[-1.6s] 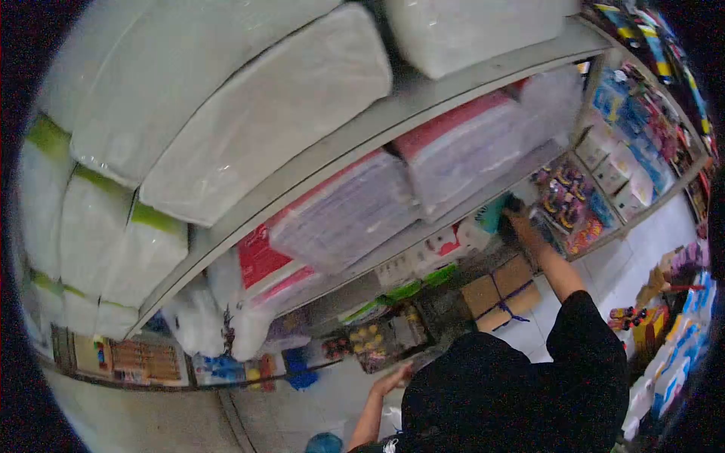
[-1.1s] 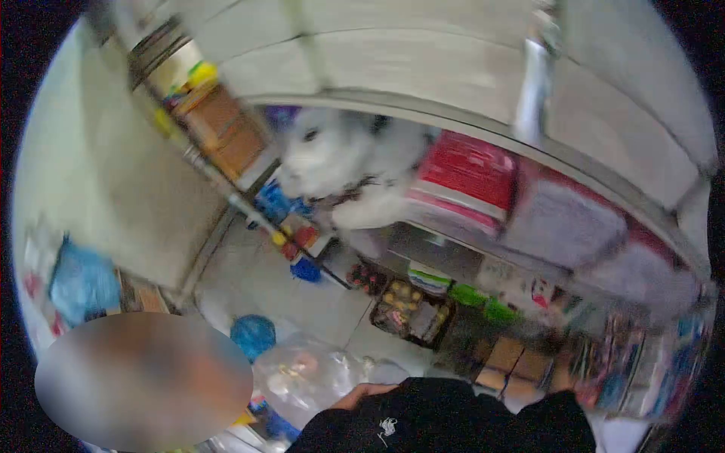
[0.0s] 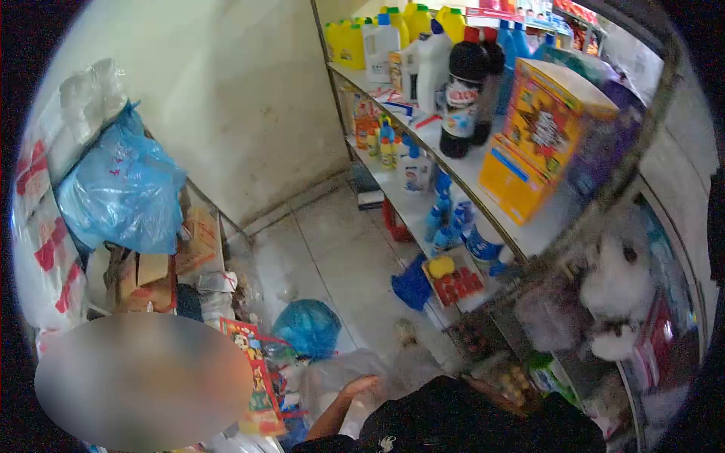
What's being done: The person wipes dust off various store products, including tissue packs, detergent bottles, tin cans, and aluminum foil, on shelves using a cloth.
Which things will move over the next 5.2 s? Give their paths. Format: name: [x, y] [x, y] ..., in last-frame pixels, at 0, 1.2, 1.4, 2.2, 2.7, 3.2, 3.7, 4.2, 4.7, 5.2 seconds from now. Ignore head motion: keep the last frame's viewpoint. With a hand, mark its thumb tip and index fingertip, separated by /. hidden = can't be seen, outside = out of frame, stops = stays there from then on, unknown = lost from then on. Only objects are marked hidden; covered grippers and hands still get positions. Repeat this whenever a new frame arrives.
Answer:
brown cloth: hidden [360, 112] [370, 94] [356, 83] [369, 103] [372, 104] [373, 107] [374, 109] [374, 100] [371, 95]
left hand: [377, 379]/[379, 381] [361, 113]/[361, 105] [377, 94]/[372, 88] [369, 88]/[370, 79] [388, 109]/[391, 104] [393, 104]/[394, 102] [393, 104]/[394, 102] [396, 102]/[395, 99] [394, 101]/[393, 96] [392, 98]/[390, 96]
right hand: [460, 380]/[464, 378] [410, 189]/[422, 192] [481, 210]/[502, 217] [594, 208]/[616, 252] [592, 206]/[608, 241] [593, 210]/[615, 250] [594, 214]/[617, 256] [615, 251]/[633, 283] [614, 259]/[637, 286] [602, 231]/[625, 269]

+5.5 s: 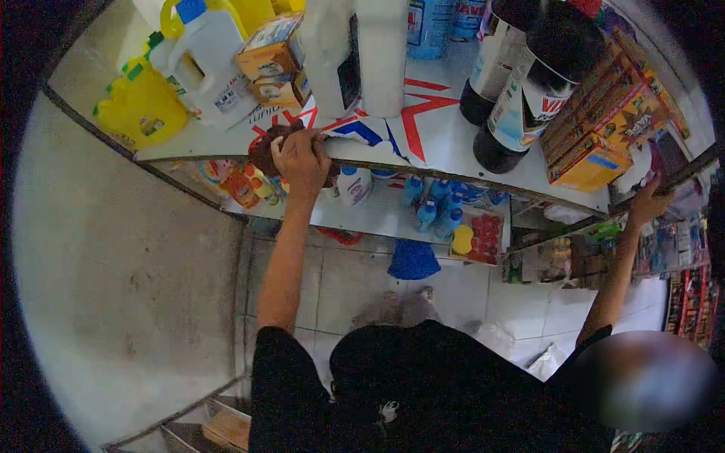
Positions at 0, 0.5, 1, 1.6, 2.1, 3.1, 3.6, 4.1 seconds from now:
brown cloth: [274, 153] [279, 145] [311, 185] [359, 132] [380, 299] [329, 149] [349, 244] [295, 159]
left hand: [316, 134]/[314, 132] [315, 134]/[314, 132] [307, 178]/[304, 165] [350, 134]/[323, 122] [384, 269]/[375, 250] [318, 149]/[297, 132] [335, 213]/[338, 206] [310, 138]/[298, 135]

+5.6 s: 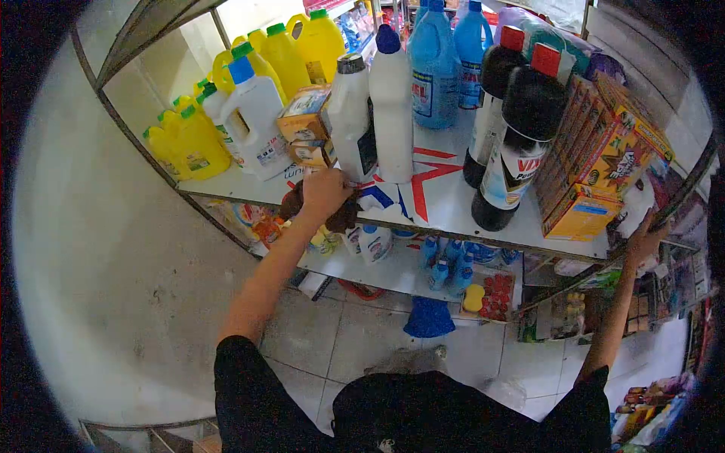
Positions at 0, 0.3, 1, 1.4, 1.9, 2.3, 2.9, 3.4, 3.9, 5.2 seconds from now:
brown cloth: [328, 210] [341, 278] [368, 209] [445, 211] [441, 217] [438, 222] [323, 189] [420, 199] [405, 208] [508, 306]
left hand: [348, 189]/[339, 187] [361, 268]/[351, 259] [386, 201]/[368, 191] [441, 213]/[425, 210] unknown

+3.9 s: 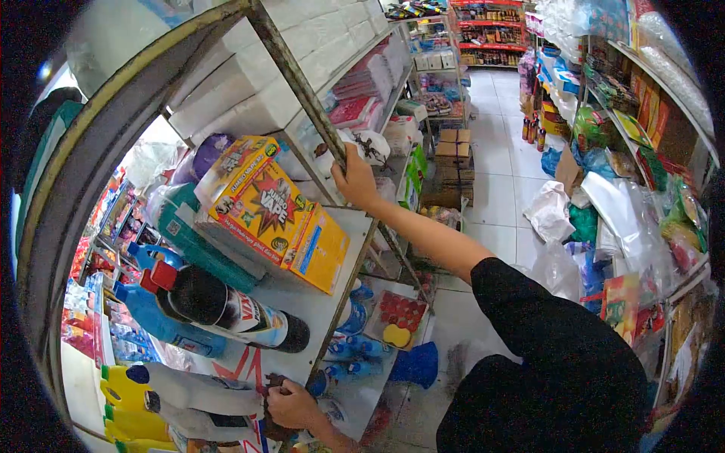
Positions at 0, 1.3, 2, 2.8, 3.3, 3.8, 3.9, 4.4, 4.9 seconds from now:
brown cloth: [275, 413] [384, 345] [284, 296] [148, 320] [240, 327] [298, 336] [305, 335] [315, 342] [189, 272]
black Vixol bottle with red cap: [227, 310] [227, 310] [237, 321] [245, 318] [231, 334] [237, 341] [250, 342] [235, 363] [233, 336]
left hand: [282, 384]/[283, 393] [346, 351]/[336, 351] [306, 336]/[264, 344] [308, 353]/[264, 338] [318, 361]/[298, 346] [304, 356]/[295, 345] [305, 357]/[297, 346] [315, 374]/[285, 369] [316, 359]/[296, 351]
right hand: [335, 164]/[344, 146] [385, 350]/[384, 349] [289, 292]/[270, 279] [135, 321]/[129, 275] [241, 338]/[225, 300] [302, 348]/[283, 320] [304, 347]/[286, 320] [335, 340]/[311, 327] [203, 307]/[173, 251]

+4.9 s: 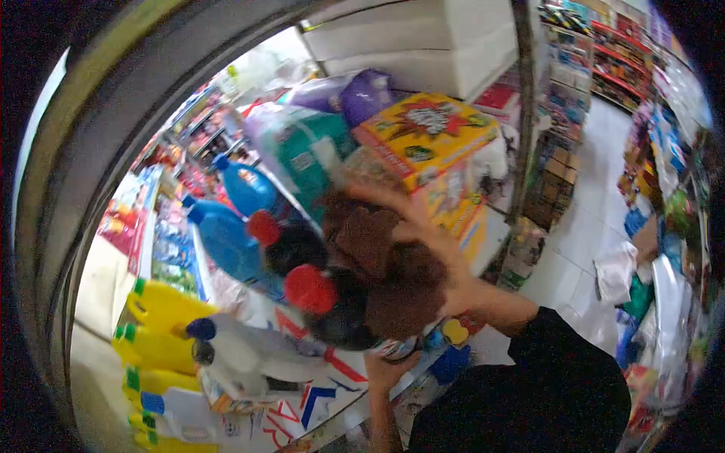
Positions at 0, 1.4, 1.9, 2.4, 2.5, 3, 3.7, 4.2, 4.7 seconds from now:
brown cloth: [387, 266] [415, 332] [420, 335] [409, 345] [411, 344] [424, 278] [326, 311] [412, 338] [396, 346]
black Vixol bottle with red cap: [346, 311] [367, 304] [355, 305] [313, 328] [311, 327] [327, 318] [331, 318] [328, 335] [304, 327]
left hand: [421, 354]/[399, 339] [420, 354]/[383, 320] [405, 354]/[364, 326] [384, 362]/[325, 327] [387, 349]/[324, 322] [379, 349]/[347, 324] [382, 342]/[350, 328] [397, 357]/[339, 339] [326, 357]/[326, 342]
right hand: [389, 314]/[373, 231] [401, 343]/[380, 297] [414, 345]/[394, 303] [408, 355]/[404, 321] [410, 350]/[407, 323] [427, 296]/[432, 264] [337, 334]/[276, 272] [402, 355]/[378, 312] [405, 366]/[385, 338]

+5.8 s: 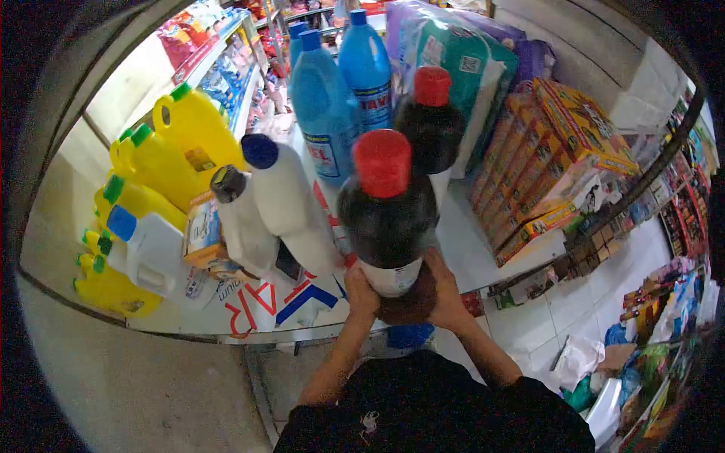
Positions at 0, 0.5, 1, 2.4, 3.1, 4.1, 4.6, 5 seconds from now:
brown cloth: [408, 300] [423, 340] [415, 348] [505, 325] [393, 268] [396, 304] [509, 249] [410, 248]
black Vixol bottle with red cap: [387, 221] [414, 204] [488, 185] [516, 175] stops
black Vixol bottle with red cap: [431, 136] [431, 136] [431, 136] [341, 244] [345, 278] [391, 235] [344, 233] [357, 261]
left hand: [364, 266]/[372, 258] [417, 293]/[391, 259] [472, 270]/[445, 230] [382, 283]/[349, 251] [335, 267]/[363, 271] [388, 272]/[324, 250] [350, 245]/[319, 222] [340, 241]/[316, 219]
right hand: [407, 300]/[418, 250] [421, 347]/[428, 321] [417, 351]/[413, 344] [489, 365]/[508, 305] [395, 258]/[384, 179] [396, 308]/[410, 254] [480, 268]/[522, 164] [403, 252]/[348, 202]

